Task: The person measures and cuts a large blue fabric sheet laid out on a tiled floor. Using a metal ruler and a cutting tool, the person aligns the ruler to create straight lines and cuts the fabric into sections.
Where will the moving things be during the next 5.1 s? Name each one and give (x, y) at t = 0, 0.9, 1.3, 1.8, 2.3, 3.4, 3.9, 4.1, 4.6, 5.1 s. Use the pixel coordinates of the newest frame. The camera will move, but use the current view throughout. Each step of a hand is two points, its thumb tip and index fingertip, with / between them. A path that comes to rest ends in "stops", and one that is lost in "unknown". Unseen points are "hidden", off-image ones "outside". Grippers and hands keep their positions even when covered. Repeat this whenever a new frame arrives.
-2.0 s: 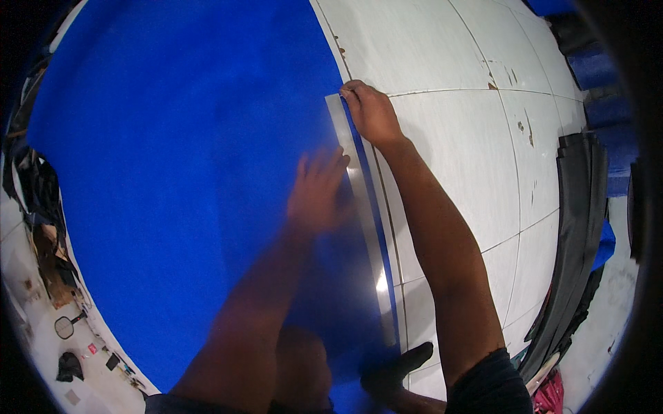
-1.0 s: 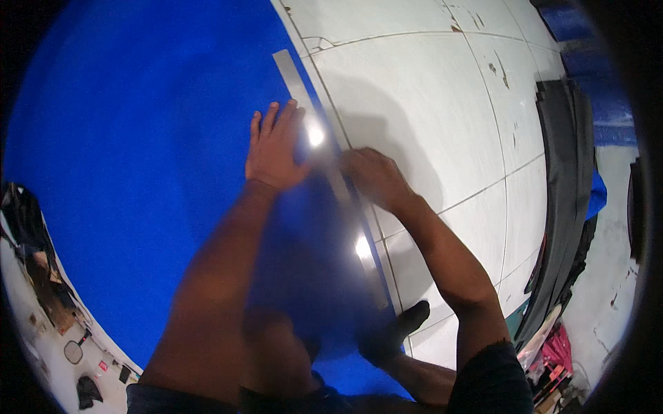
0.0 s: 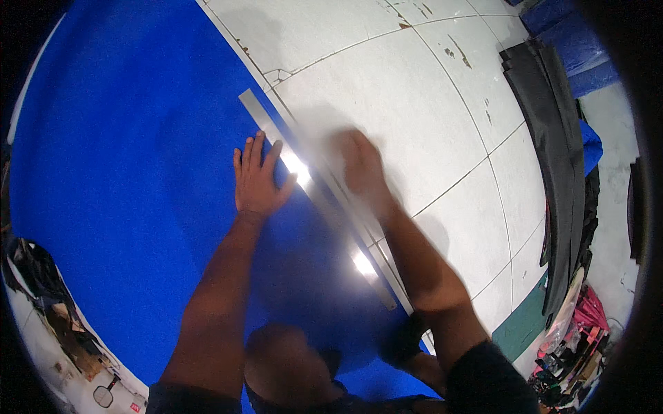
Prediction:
metal ruler with hanging hole: (320, 199) (355, 206) (471, 409) outside outside outside outside outside outside outside
left hand: (294, 173)/(273, 142) (295, 204)/(274, 185) outside outside outside outside/(110, 411) outside outside outside/(113, 411) (117, 398)/(113, 390)
right hand: (334, 152)/(328, 140) (402, 256)/(401, 251) outside outside outside outside outside outside outside outside

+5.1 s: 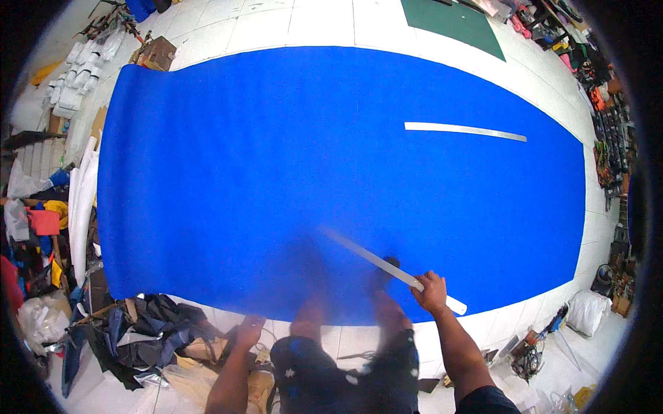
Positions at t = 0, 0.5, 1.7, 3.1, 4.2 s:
metal ruler with hanging hole: (394, 271) (372, 215) (367, 215) stops
left hand: (262, 317)/(256, 316) (288, 246)/(283, 236) (312, 227)/(308, 211) stops
right hand: (410, 288)/(414, 278) (404, 226)/(403, 216) stops

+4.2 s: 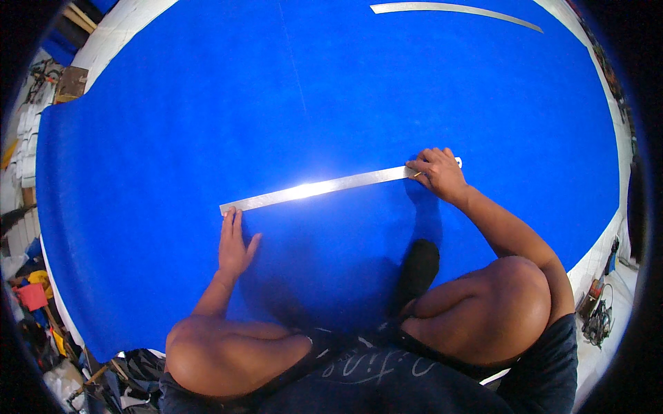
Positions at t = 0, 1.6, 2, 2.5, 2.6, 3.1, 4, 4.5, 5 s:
metal ruler with hanging hole: (342, 183) (319, 184) (312, 186) (311, 186) (310, 186) (293, 199) (264, 206) stops
thin marking pen: (418, 174) hidden (217, 189) hidden hidden hidden (323, 186) (322, 189) (320, 192)
left hand: (257, 236)/(237, 211) (273, 223)/(247, 206) (272, 223)/(248, 206) (272, 222)/(247, 206) (271, 222)/(247, 206) (253, 228)/(234, 218) (210, 222)/(191, 225) (212, 225)/(193, 227) (209, 225)/(186, 229)
right hand: (416, 177)/(410, 165) (245, 158)/(251, 156) (219, 202)/(223, 199) (218, 205)/(222, 200) (220, 207)/(224, 202) (263, 174)/(266, 172) (317, 202)/(315, 188) (319, 202)/(317, 191) (315, 202)/(311, 190)

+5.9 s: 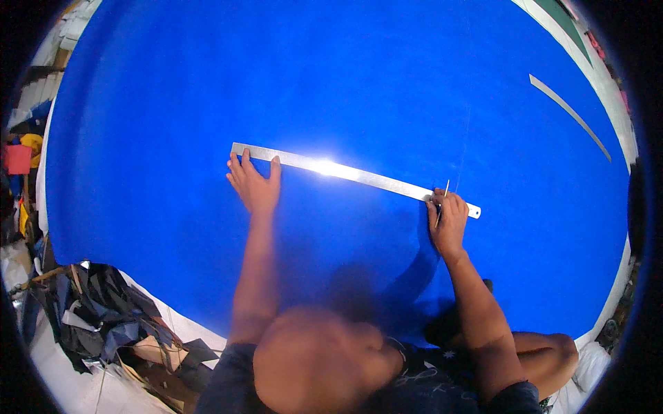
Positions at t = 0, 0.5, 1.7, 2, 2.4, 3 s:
metal ruler with hanging hole: (358, 175) (356, 175) (356, 174) (356, 174) (337, 170) (310, 164)
thin marking pen: (442, 202) (442, 204) (445, 204) (446, 203) (400, 138) (236, 125)
right hand: (430, 205)/(435, 196) (431, 204)/(435, 199) (431, 204)/(436, 198) (432, 204)/(438, 197) (390, 142)/(390, 129) (232, 136)/(234, 136)

